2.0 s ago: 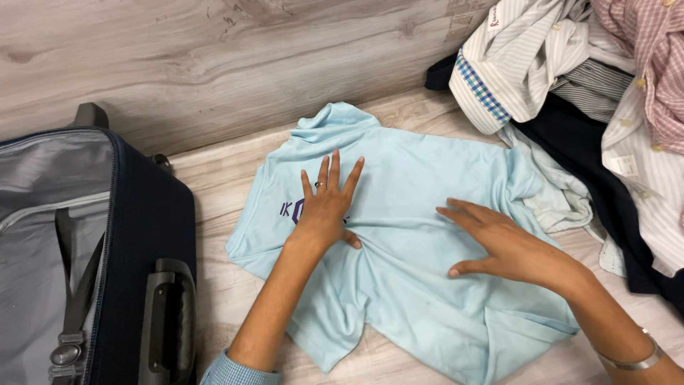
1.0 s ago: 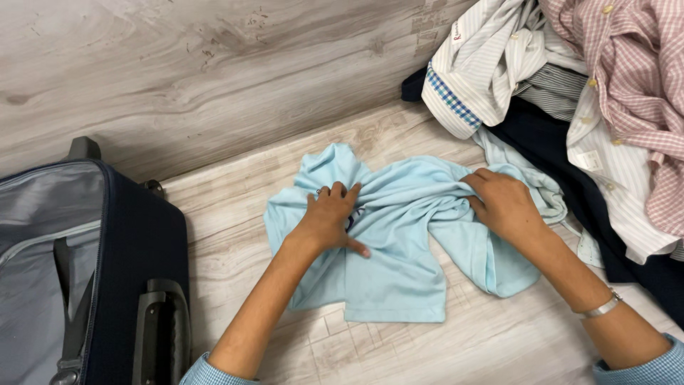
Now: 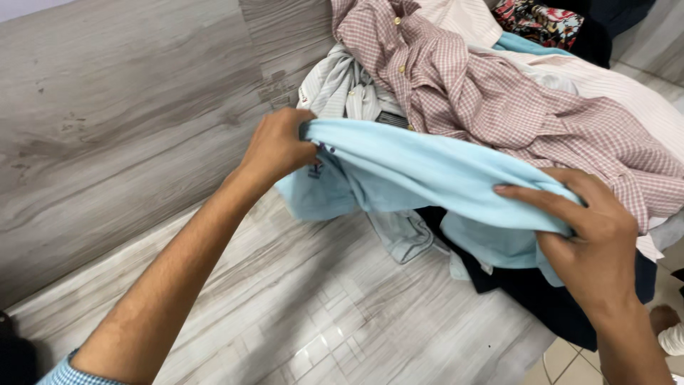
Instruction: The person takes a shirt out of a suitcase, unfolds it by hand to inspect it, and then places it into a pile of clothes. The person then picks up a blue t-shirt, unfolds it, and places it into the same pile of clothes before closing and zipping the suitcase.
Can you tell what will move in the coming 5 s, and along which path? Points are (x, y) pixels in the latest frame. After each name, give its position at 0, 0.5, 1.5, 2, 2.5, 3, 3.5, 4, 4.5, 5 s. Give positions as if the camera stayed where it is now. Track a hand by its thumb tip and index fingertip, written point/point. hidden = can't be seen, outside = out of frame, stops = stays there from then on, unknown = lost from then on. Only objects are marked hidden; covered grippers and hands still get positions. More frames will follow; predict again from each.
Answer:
light blue t-shirt: (427, 176) (486, 77) (477, 101) (338, 61) stops
navy blue suitcase: (15, 358) (15, 358) (15, 358) (15, 358) (15, 358) outside outside outside outside outside
left hand: (307, 148)/(315, 128) (423, 31)/outside (371, 164)/(394, 135) (184, 295)/(217, 259) outside outside outside outside outside outside
right hand: (548, 230)/(507, 187) (521, 148)/(541, 107) (520, 167)/(522, 155) (327, 232)/(320, 217) outside outside outside outside (64, 375)/(101, 379) (105, 344)/(151, 341)

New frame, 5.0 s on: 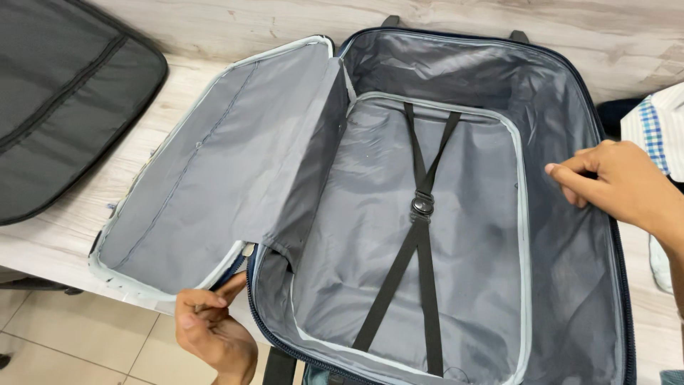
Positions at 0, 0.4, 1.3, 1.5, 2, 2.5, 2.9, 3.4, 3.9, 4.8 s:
navy blue suitcase: (422, 205) (443, 202) (506, 212) (538, 222) (612, 265) (597, 249) (606, 281) (606, 228) (613, 222) (571, 188)
left hand: (185, 321)/(221, 304) (194, 238)/(206, 236) (330, 278)/(334, 210) (364, 351)/(435, 275) outside outside outside/(508, 341) (370, 79)/(364, 60) outside outside
right hand: (550, 172)/(574, 199) (554, 173)/(575, 200) outside outside outside outside outside outside outside (681, 62)/(647, 61)

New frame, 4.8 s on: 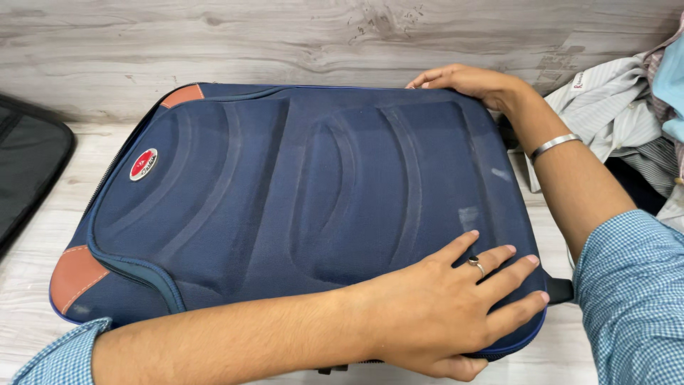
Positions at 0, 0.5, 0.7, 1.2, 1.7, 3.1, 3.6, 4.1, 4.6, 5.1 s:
navy blue suitcase: (305, 203) (311, 212) (309, 212) (304, 208) (302, 209) (315, 214) (336, 215) (338, 211) (362, 201) (374, 205)
left hand: (483, 367)/(543, 296) (476, 378)/(543, 308) (475, 378)/(544, 306) (468, 379)/(542, 310) (473, 377)/(537, 304) (452, 223)/(450, 177) (451, 210)/(461, 186) (525, 214)/(573, 218) (531, 203)/(573, 217) (530, 202)/(570, 224)
right hand: (422, 88)/(409, 91) (423, 96)/(411, 93) (424, 95)/(411, 91) (424, 97)/(414, 94) (492, 87)/(483, 91) (433, 88)/(431, 90) (484, 105)/(482, 108) (508, 116)/(509, 119) (556, 144)/(555, 146) (582, 182)/(578, 180)

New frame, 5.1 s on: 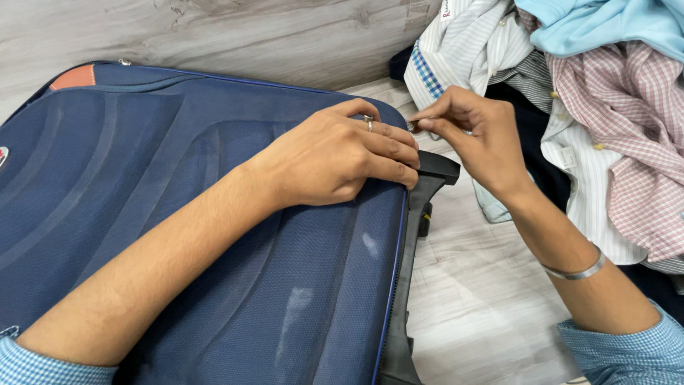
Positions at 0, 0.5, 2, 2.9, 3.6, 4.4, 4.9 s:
navy blue suitcase: (192, 225) (185, 229) (167, 222) (160, 236) (141, 260) (144, 274) (131, 287)
left hand: (368, 165)/(410, 178) (377, 177)/(409, 183) (346, 186)/(382, 173) (395, 380)/(403, 327) (395, 355)/(390, 328) (399, 345)/(394, 316) (410, 343)/(405, 314)
right hand: (425, 123)/(421, 121) (427, 145)/(429, 151) (409, 176)/(410, 166) (404, 177)/(409, 173) (417, 173)/(418, 182) (447, 262)/(441, 255) (464, 327)/(436, 312)

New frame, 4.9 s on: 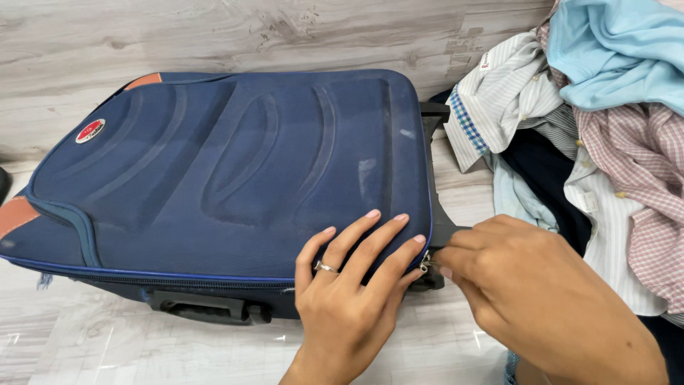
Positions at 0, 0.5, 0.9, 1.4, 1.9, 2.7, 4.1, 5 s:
navy blue suitcase: (235, 182) (229, 183) (225, 181) (229, 177) (221, 175) (224, 179) (219, 190) (218, 184)
left hand: (416, 264)/(415, 235) (367, 279)/(357, 233) (365, 245)/(366, 216) (349, 216)/(367, 198) (344, 218)/(361, 197) (350, 233)/(358, 205) (260, 261)/(253, 237) (232, 281)/(212, 240)
right hand: (463, 276)/(442, 265) (463, 237)/(458, 227) (465, 211)/(467, 210) (442, 212)/(463, 218) (432, 234)/(451, 235) (388, 263)/(397, 253) (312, 289)/(324, 277) (312, 285)/(314, 277)

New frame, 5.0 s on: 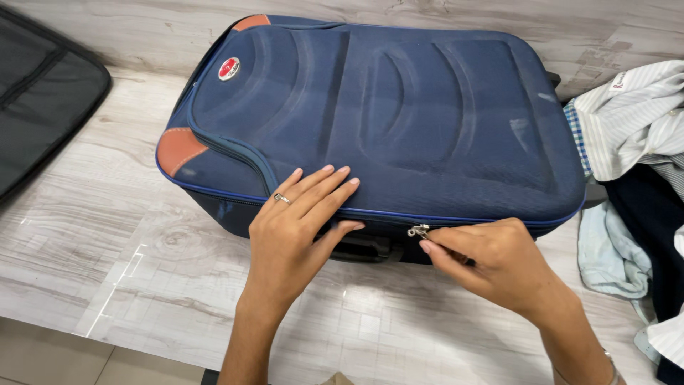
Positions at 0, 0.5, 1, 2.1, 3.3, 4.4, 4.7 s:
navy blue suitcase: (369, 128) (371, 133) (372, 135) (353, 129) (341, 130) (341, 133) (348, 120)
left hand: (365, 224)/(359, 180) (385, 233)/(388, 206) (375, 220)/(387, 210) (311, 236)/(314, 202) (233, 216)/(244, 200) (220, 212)/(235, 195) (178, 182)/(183, 151)
right hand: (430, 250)/(431, 243) (469, 248)/(466, 239) (468, 249)/(464, 240) (392, 247)/(396, 244) (285, 239)/(287, 218) (288, 235)/(284, 230) (285, 232)/(286, 222)

